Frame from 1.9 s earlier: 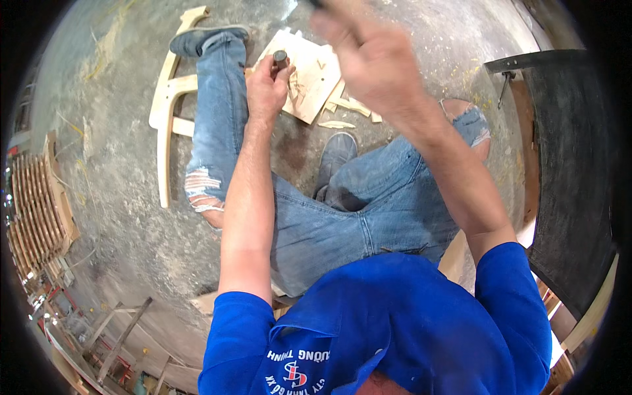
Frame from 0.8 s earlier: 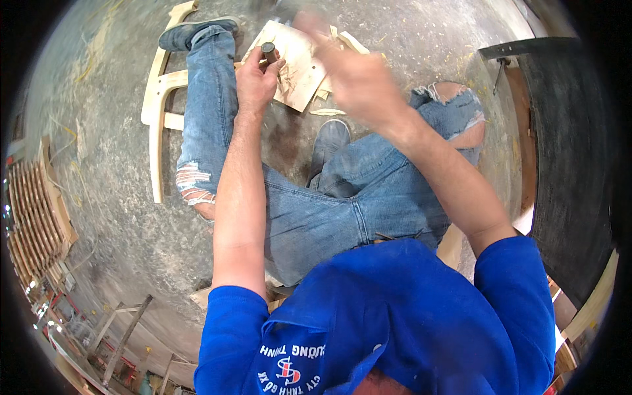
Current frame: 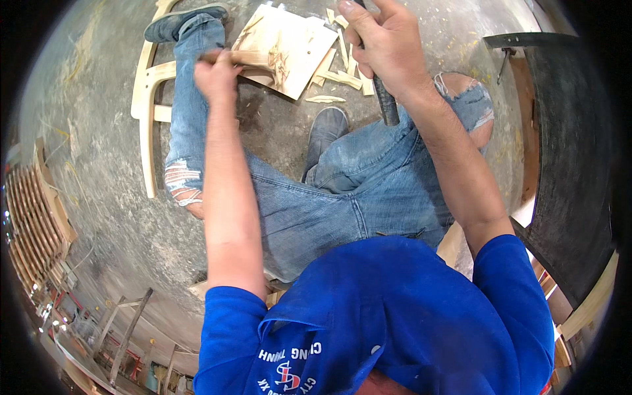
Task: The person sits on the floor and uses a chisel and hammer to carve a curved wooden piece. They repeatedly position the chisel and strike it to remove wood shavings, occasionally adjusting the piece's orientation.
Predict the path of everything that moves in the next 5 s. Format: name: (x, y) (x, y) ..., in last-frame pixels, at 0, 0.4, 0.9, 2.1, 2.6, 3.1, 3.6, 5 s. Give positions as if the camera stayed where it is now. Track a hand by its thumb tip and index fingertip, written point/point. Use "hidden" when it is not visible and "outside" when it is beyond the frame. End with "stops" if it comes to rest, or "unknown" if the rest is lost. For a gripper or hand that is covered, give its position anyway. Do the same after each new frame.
black-handled hammer: (369, 49) (381, 36) (377, 36) (373, 42) (349, 9) (289, 51) (287, 42) (369, 43)
chisel: (235, 62) (228, 58) (264, 91) (256, 48) (258, 52) (261, 56) (272, 57) (244, 60)
left hand: (229, 51)/(225, 51) (234, 52)/(230, 49) (284, 84)/(273, 84) (267, 37)/(260, 39) (271, 48)/(261, 45) (279, 53)/(267, 51) (284, 51)/(273, 44) (250, 53)/(244, 50)
right hand: (342, 8)/outside outside outside (355, 4)/outside (340, 11)/outside (311, 75)/(290, 39) (308, 71)/(297, 30) (359, 42)/(363, 11)

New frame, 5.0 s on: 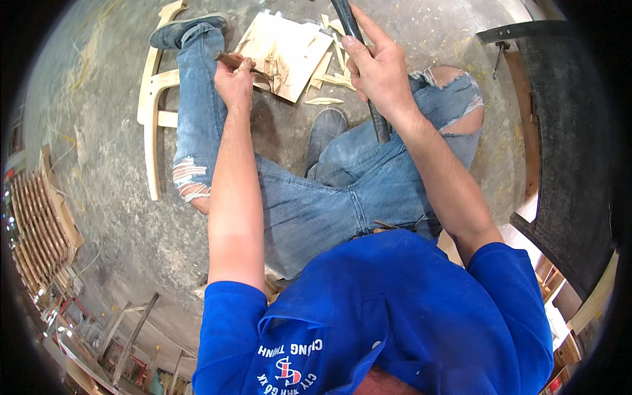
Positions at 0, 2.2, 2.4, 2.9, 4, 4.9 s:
black-handled hammer: (355, 41) (332, 64) (340, 58) (344, 55) (358, 48) (363, 43)
chisel: (242, 66) (233, 78) (233, 66) (262, 99) (239, 83) (299, 64)
left hand: (248, 60)/(242, 57) (216, 66)/(205, 73) (222, 52)/(208, 55) (282, 85)/(267, 83) (215, 52)/(217, 57) (272, 50)/(279, 56)
right hand: (346, 41)/(349, 12) (322, 73)/(326, 44) (331, 67)/(336, 39) (335, 61)/(339, 36) (346, 48)/(351, 25) (349, 47)/(348, 32)

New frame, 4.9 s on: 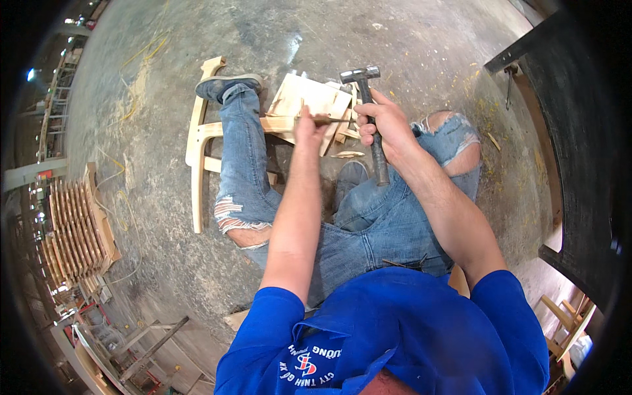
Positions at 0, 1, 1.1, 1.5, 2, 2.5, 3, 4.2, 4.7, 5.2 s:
black-handled hammer: (367, 102) (388, 90) (391, 96) (430, 118) (381, 125) (382, 118) (353, 98) (310, 90) (312, 99) (319, 110)
chisel: (324, 120) (336, 118) stops
T-shaped curved wooden piece: (210, 129) (210, 129) (210, 129) (210, 129) (229, 133) (170, 116) (205, 113) (200, 131) stops
left hand: (301, 107)/(308, 112) (123, 153)/(129, 138) (145, 153)/(150, 140) (194, 133)/(196, 131) (230, 123)/(226, 137) (160, 104)/(149, 112) (215, 104)/(194, 112) (207, 122)/(193, 131) (213, 121)/(196, 130) (208, 123)/(191, 136)
right hand: (354, 108)/(355, 93) (375, 105)/(377, 58) (378, 119)/(380, 62) (426, 167)/(427, 85) (378, 142)/(378, 113) (381, 134)/(382, 107) (356, 112)/(353, 83) (321, 115)/(312, 87) (327, 116)/(318, 90) (325, 124)/(321, 97)

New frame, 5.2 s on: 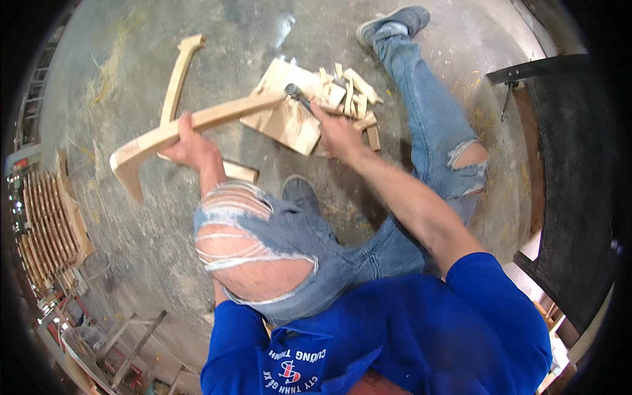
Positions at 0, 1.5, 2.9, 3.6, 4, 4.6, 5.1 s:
black-handled hammer: (311, 109) (329, 118) (338, 109) (344, 106) stops
T-shaped curved wooden piece: (180, 129) (221, 176) (235, 169) (235, 169) (235, 169) (262, 176) (253, 175)
L-shaped curved wooden piece: (169, 111) (169, 111) (151, 133) (145, 104) (159, 111) stops
left hand: (184, 119)/(164, 132) (213, 174)/(211, 173) (200, 162)/(187, 173) (171, 144)/(155, 146) (215, 149)/(208, 146) (265, 163)/(253, 146) (261, 152)/(255, 154)
right hand: (317, 124)/(315, 94) (336, 132)/(331, 111) (347, 125)/(344, 107) (349, 120)/(346, 105) stops

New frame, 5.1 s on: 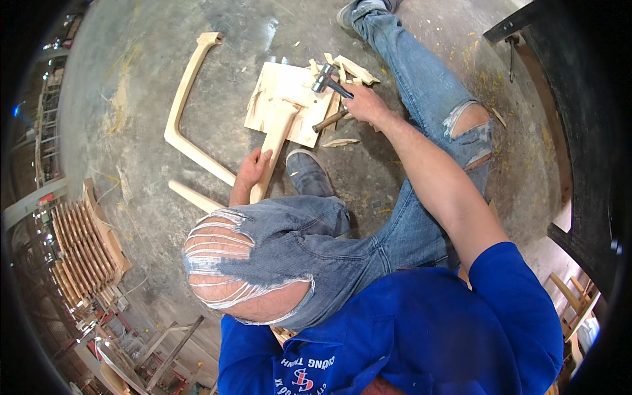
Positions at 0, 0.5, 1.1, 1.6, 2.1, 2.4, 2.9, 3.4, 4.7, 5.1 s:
black-handled hammer: (341, 90) (345, 91) (341, 89) (330, 97) (333, 99) (341, 84) (362, 89) (357, 90) stops
chisel: (332, 119) (332, 119) (332, 119) (332, 119) (332, 119) (332, 119) (332, 119) (332, 119) (264, 108) (266, 106)
T-shaped curved wooden piece: (263, 173) (266, 167) (277, 179) (276, 181) (282, 182) (278, 178) (274, 176) (287, 165) stops
left hand: (273, 150)/(270, 153) (278, 148)/(272, 154) (281, 168)/(275, 173) (283, 169)/(282, 171) (285, 166)/(286, 173) (284, 154)/(281, 165) (291, 142)/(281, 151) (291, 146)/(280, 158) (261, 100)/(253, 96) (268, 100)/(258, 96)
right hand: (350, 101)/(346, 93) (354, 102)/(348, 90) (345, 103)/(345, 92) (323, 106)/(332, 111) (323, 106)/(330, 108) (329, 89)/(335, 92) (358, 102)/(361, 99) (355, 105)/(359, 104) (353, 109)/(355, 105) (352, 112)/(354, 106)

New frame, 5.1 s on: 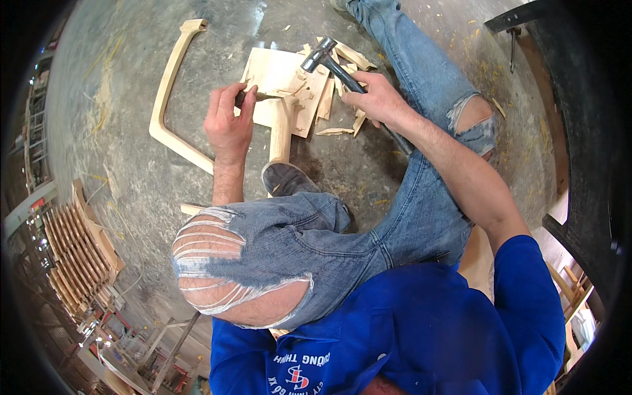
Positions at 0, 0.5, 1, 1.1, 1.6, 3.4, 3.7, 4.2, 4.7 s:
black-handled hammer: (348, 80) (336, 75) (274, 35) (283, 77) (279, 50) (319, 106) (328, 93) (329, 98) (341, 66)
chisel: (253, 97) (256, 87) (259, 81) (264, 82) (254, 85) (266, 116) (274, 115) (267, 109) (252, 85)
left hand: (255, 90)/(243, 85) (266, 84)/(260, 77) (273, 80)/(266, 76) (274, 80)/(268, 76) (271, 81)/(266, 77) (292, 115)/(283, 99) (296, 118)/(288, 103) (287, 108)/(280, 100) (262, 90)/(253, 78)
right hand: (346, 100)/(347, 93) (339, 92)/(336, 69) (308, 78)/(271, 32) (309, 89)/(274, 54) (301, 75)/(278, 39) (316, 122)/(323, 110) (322, 107)/(331, 95) (320, 112)/(330, 102) (332, 79)/(339, 75)

